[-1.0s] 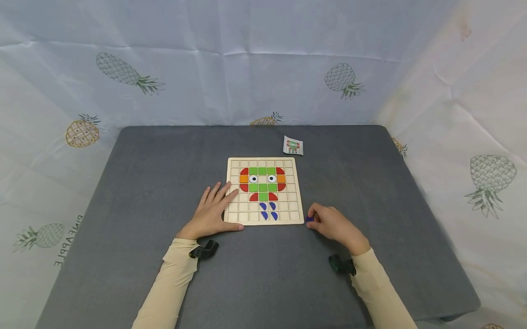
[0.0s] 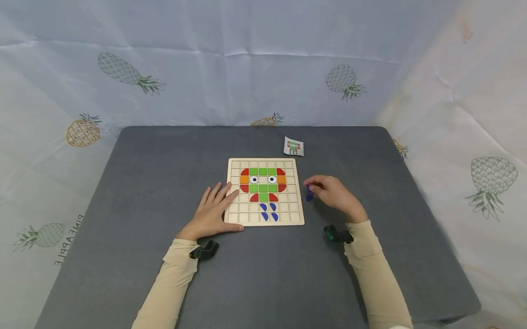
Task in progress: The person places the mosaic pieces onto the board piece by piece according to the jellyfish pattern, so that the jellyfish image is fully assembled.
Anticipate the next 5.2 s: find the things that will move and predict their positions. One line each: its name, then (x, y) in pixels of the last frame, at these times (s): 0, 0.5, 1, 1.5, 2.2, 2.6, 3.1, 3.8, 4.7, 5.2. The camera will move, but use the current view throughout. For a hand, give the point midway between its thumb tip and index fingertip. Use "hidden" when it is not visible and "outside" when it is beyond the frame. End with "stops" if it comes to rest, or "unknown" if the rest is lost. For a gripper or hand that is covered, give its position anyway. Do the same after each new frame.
blue semicircle mosaic piece: (310, 188) (286, 183) (266, 186) (261, 195) (253, 205) stops
blue semicircle mosaic piece: (309, 197) (309, 197) (309, 197) (309, 197) (309, 197) (309, 197) (307, 194) (305, 189) (279, 184) (261, 198)
right hand: (308, 187) (286, 182) (266, 187) (257, 195) (250, 205) (250, 205) (290, 194) (307, 192) (280, 183) (259, 198)

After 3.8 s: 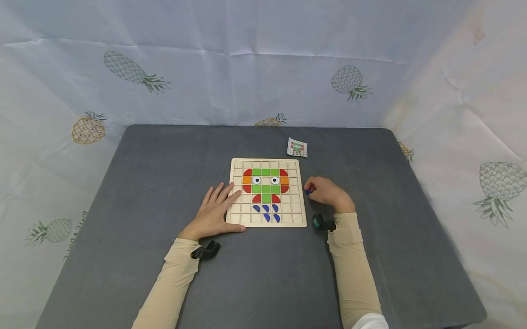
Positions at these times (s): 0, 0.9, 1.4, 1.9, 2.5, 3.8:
blue semicircle mosaic piece: (308, 191) (282, 185) (263, 199) (255, 217) stops
right hand: (310, 193) (282, 184) (261, 199) (252, 215) (252, 219) (258, 217)

